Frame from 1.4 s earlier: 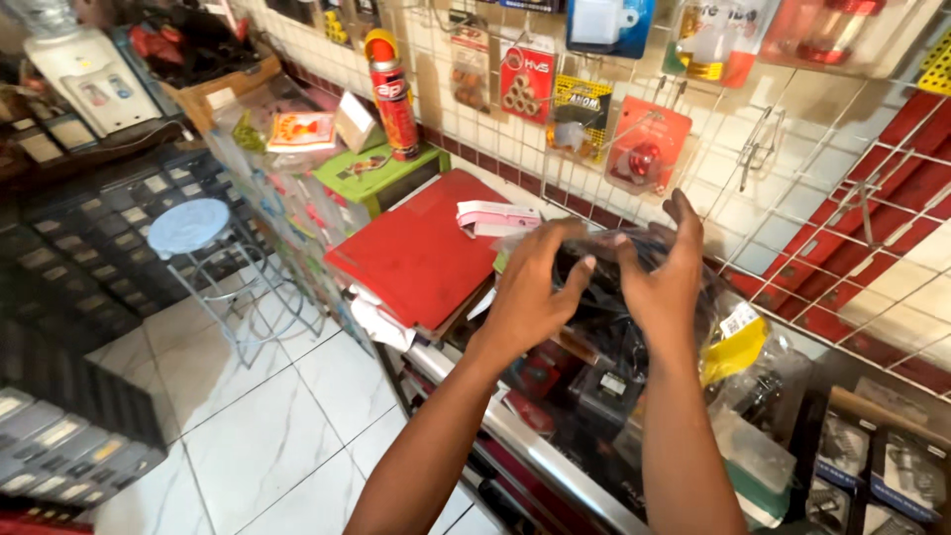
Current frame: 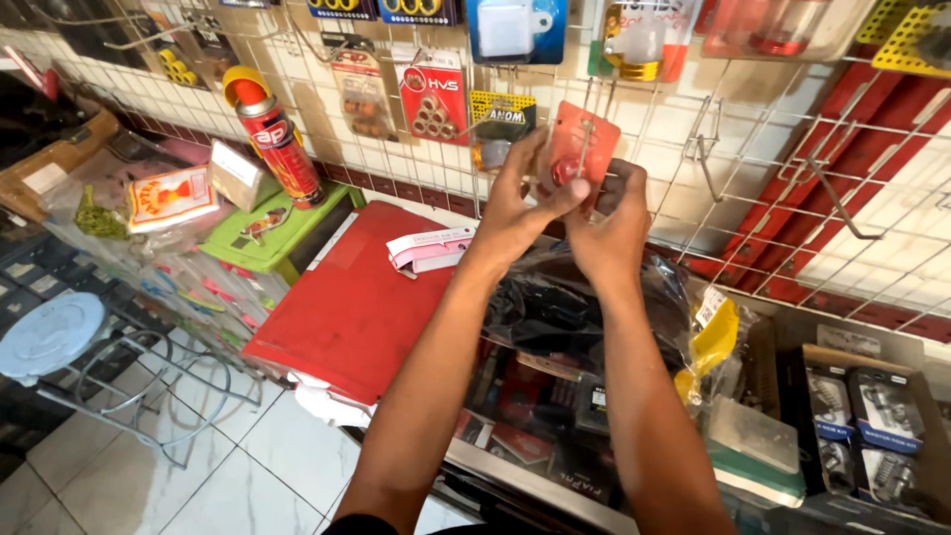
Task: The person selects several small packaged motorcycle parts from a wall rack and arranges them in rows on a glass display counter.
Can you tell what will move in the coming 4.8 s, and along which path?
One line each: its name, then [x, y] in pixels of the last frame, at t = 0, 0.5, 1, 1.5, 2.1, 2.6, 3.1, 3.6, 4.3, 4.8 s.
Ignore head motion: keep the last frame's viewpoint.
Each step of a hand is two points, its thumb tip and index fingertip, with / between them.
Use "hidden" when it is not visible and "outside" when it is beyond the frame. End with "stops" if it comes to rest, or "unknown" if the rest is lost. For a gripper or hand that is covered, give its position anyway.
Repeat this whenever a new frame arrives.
orange blister pack with red part: [576, 158] [536, 226] [510, 264] [443, 460] outside hidden hidden hidden hidden hidden
left hand: [583, 190]/[547, 127] [548, 189]/[525, 166] [499, 252]/[486, 206] [468, 505]/[431, 456] outside unknown
right hand: [567, 186]/[605, 162] [543, 265]/[573, 212] [526, 302]/[557, 244] [480, 493]/[471, 418] outside unknown

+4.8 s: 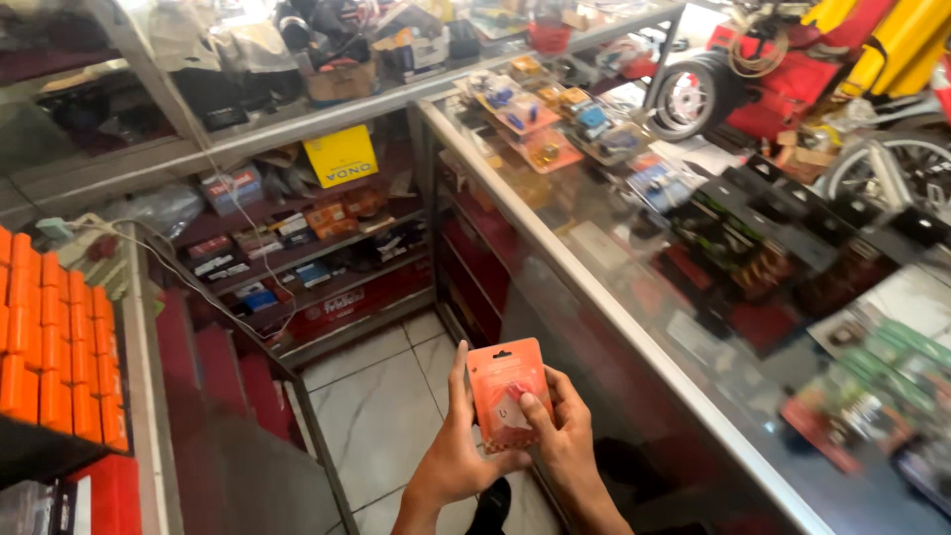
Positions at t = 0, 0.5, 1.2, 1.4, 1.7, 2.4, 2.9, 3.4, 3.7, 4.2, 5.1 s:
orange blister pack with red part: [510, 394] [467, 285] [460, 226] [448, 202] [439, 182] [474, 154] [525, 140] [568, 159] [565, 159] [557, 137] [558, 141]
left hand: [530, 451]/[456, 348] [467, 287]/[427, 243] [450, 217]/[437, 186] [436, 191]/[433, 167] [425, 165]/[430, 146] [456, 133]/[469, 117] [506, 115]/[513, 90] [509, 80]/[515, 71] [518, 86]/[527, 74] [528, 113]/[545, 95] [528, 82]/[540, 70]
right hand: [525, 393]/[525, 365] [480, 278]/[480, 265] [463, 222]/[478, 211] [447, 202]/[464, 194] [431, 178]/[451, 174] [466, 150]/[487, 149] [521, 144]/[541, 144] [565, 146]/[575, 152] [563, 142]/[572, 151] [561, 137]/[572, 146] [565, 134]/[582, 148]

